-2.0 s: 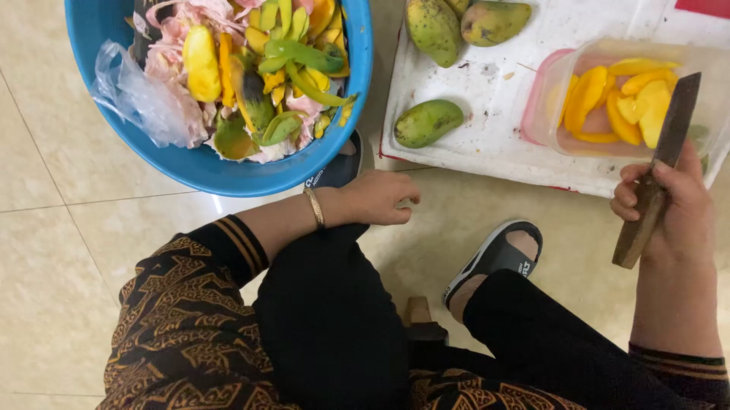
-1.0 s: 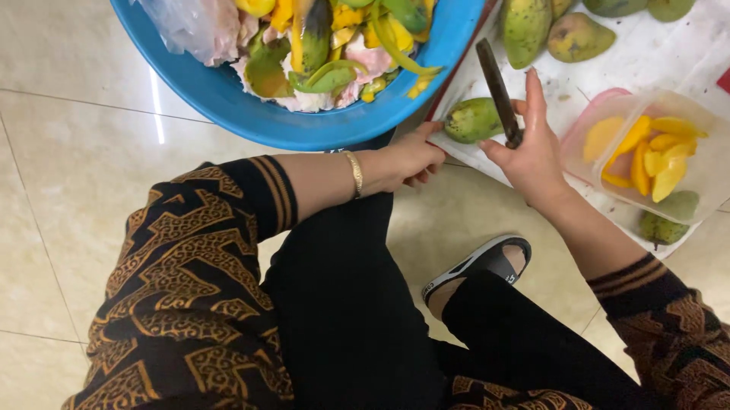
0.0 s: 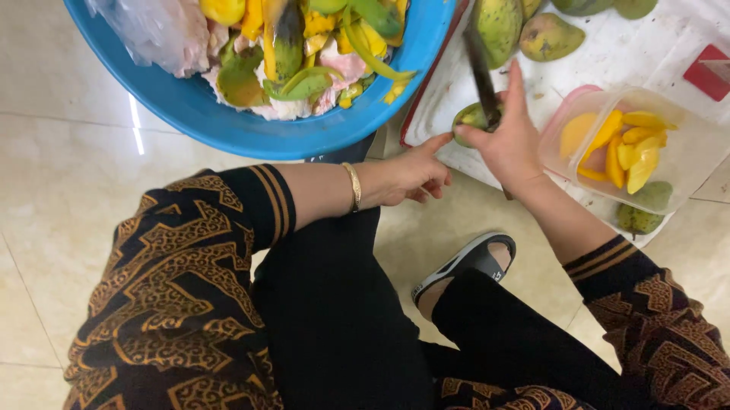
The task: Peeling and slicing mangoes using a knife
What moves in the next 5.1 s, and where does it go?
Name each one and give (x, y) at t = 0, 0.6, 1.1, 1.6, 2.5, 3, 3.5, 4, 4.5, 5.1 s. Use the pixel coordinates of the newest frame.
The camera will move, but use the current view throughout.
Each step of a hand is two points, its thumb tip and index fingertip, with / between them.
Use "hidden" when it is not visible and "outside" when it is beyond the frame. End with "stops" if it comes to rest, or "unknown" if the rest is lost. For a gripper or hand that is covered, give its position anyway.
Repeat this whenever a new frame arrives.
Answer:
wooden-handled knife: (486, 91) (527, 112) (581, 150) (587, 152) (620, 148) (644, 156) (637, 144) (586, 97) (350, 48) (297, 50)
small green mango: (473, 123) (486, 132) (493, 134) stops
green-orange mango: (498, 28) (498, 28) (510, 37) (501, 75) (477, 87) stops
long yellow-green mango: (551, 36) (551, 36) (551, 36) (551, 36) (551, 36) (563, 32) (548, 14) outside outside (340, 6)
left hand: (438, 183)/(452, 136) (467, 133)/(456, 101) (517, 48)/(504, 14) (481, 96)/(497, 56) (533, 89)/(560, 71) (540, 79)/(578, 42) outside/(576, 11) outside outside outside
right hand: (455, 128)/(515, 60) (498, 128)/(563, 70) (555, 140)/(618, 89) (559, 152)/(622, 101) (602, 151)/(670, 106) (624, 164)/(698, 114) (632, 153)/(685, 93) (584, 110)/(613, 14) (370, 108)/(373, 0) (320, 108)/(347, 4)

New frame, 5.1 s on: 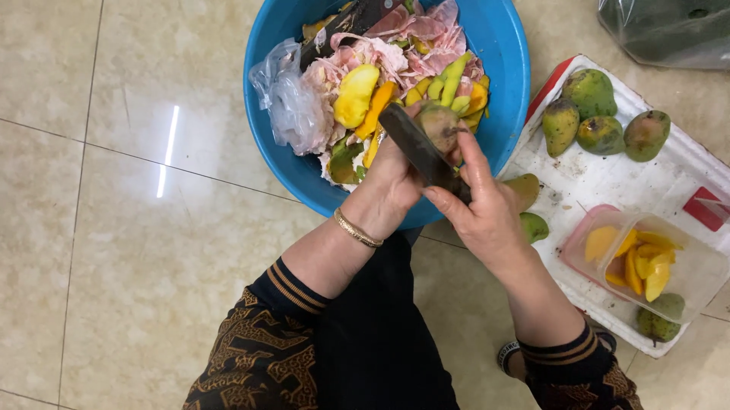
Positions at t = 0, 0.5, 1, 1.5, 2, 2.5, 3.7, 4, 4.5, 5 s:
wooden-handled knife: (424, 154) (426, 151) (414, 131) (425, 135) (472, 157) (433, 181) (462, 119) (463, 170) (422, 187) (441, 184)
long yellow-green mango: (438, 125) (431, 125) (431, 128) (411, 132) (422, 145) (416, 131) (419, 180) (400, 152) (405, 141) (402, 142)
left hand: (420, 100)/(439, 113) (418, 98)/(429, 112) (409, 109)/(412, 120) (403, 107)/(411, 120) (422, 116)/(433, 138) (407, 102)/(421, 121) (427, 143)/(433, 152) (395, 126)/(410, 139) (398, 120)/(412, 134) (392, 113)/(404, 123)
right hand: (432, 192)/(466, 133) (425, 183)/(454, 125) (418, 170)/(446, 128) (434, 173)/(445, 129) (477, 141)/(478, 118) (428, 216)/(447, 153) (460, 147)/(476, 113) (462, 165)/(459, 132) (421, 217)/(437, 161) (439, 214)/(450, 158)

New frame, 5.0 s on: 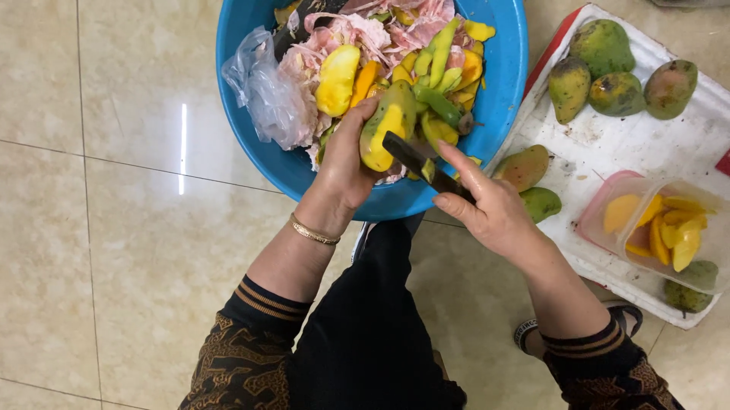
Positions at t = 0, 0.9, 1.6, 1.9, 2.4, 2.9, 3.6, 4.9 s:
wooden-handled knife: (429, 169) (436, 115) (400, 163) (388, 129) (402, 122) (449, 131) (392, 155) (410, 126)
long yellow-green mango: (388, 125) (409, 173) (387, 117) (396, 130) (399, 145) (393, 160) (387, 118) (388, 139)
left hand: (371, 96)/(388, 104) (402, 152)/(417, 142) (376, 94)/(390, 102) (380, 100)/(402, 118) (397, 120)/(407, 128) (389, 142)/(404, 135) (378, 96)/(395, 110) (380, 113)/(398, 127)
right hand: (428, 201)/(437, 139) (431, 118)/(442, 70) (410, 194)/(421, 133) (402, 167)/(412, 108) (416, 156)/(425, 100) (453, 108)/(443, 92) (395, 190)/(406, 125) (420, 164)/(429, 106)

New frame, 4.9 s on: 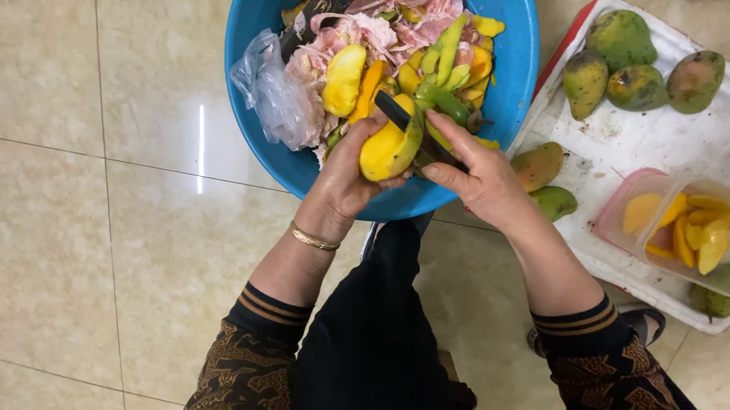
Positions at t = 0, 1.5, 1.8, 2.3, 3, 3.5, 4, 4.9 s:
wooden-handled knife: (413, 128) (387, 168) (379, 151) (395, 135) (416, 127) (408, 124) (434, 141) (405, 173)
long yellow-green mango: (391, 141) (395, 135) (397, 132) (394, 143) (394, 144) (403, 137) (402, 157) (395, 121)
left hand: (382, 115)/(402, 129) (382, 109)/(401, 120) (386, 111)/(404, 122) (384, 103)/(403, 116) (384, 117)/(408, 93) (408, 146)/(416, 112) (406, 154)/(411, 133) (381, 90)/(398, 104)
right hand: (423, 166)/(432, 107) (392, 201)/(402, 132) (384, 190)/(406, 117) (400, 181)/(419, 105) (421, 176)/(434, 106) (405, 176)/(432, 84) (440, 159)/(429, 119) (404, 210)/(424, 131)

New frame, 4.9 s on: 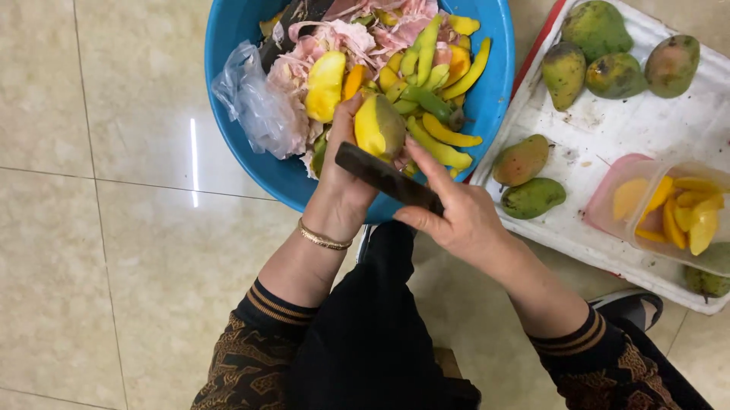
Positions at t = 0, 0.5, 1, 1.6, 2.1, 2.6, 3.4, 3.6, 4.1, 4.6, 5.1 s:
wooden-handled knife: (390, 180) (368, 168) (363, 166) (380, 163) (387, 166) (387, 141) (401, 133) (398, 126) (396, 136) (400, 95) (412, 150)
long yellow-green mango: (379, 128) (372, 138) (373, 139) (378, 142) (383, 139) (379, 154) (400, 147) (395, 145) (384, 140) (394, 152) (371, 149)
left hand: (362, 98)/(380, 111) (393, 108)/(408, 122) (396, 111)/(413, 123) (403, 116)/(424, 124) (375, 106)/(394, 99) (364, 110)/(388, 103) (396, 155)/(408, 137) (393, 147)/(403, 122) (382, 151)/(386, 122) (386, 161)/(397, 132) (374, 163)/(369, 122)
right hand: (392, 217)/(407, 136) (382, 198)/(389, 145) (377, 199)/(385, 138) (392, 195)/(397, 126) (402, 206)/(406, 134) (398, 182)/(401, 118) (417, 179)/(431, 101) (414, 169)/(420, 103) (412, 185)/(420, 112) (418, 141)/(415, 95) (422, 178)/(422, 117)

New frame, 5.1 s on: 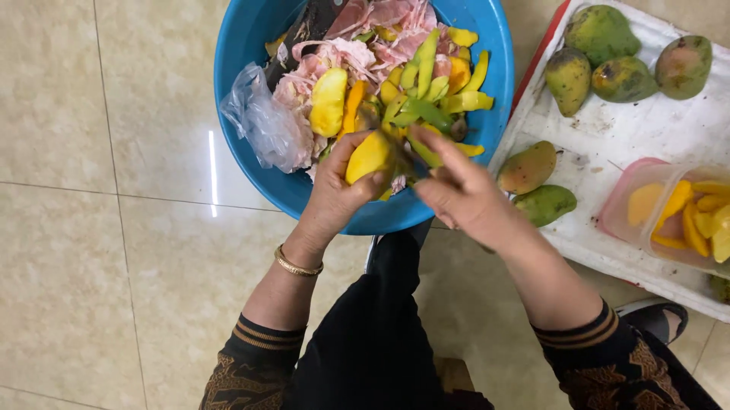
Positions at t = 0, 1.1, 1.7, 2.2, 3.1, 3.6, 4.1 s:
wooden-handled knife: (408, 162) (451, 204) (378, 189) (369, 179) (379, 166) (395, 155) (390, 123)
long yellow-green mango: (371, 161) (353, 138) (381, 145) (385, 143) (369, 139) (378, 151) (377, 154)
left hand: (373, 174)/(368, 135) (331, 121)/(349, 89) (360, 125)/(382, 116) (363, 131)/(385, 121) (352, 132)/(363, 103) (359, 144)/(365, 116) (362, 151)/(364, 123)
right hand: (419, 188)/(418, 128) (434, 171)/(418, 139) (393, 220)/(388, 150) (388, 207)/(380, 150) (395, 202)/(396, 125) (400, 186)/(405, 123) (404, 159)/(402, 108)

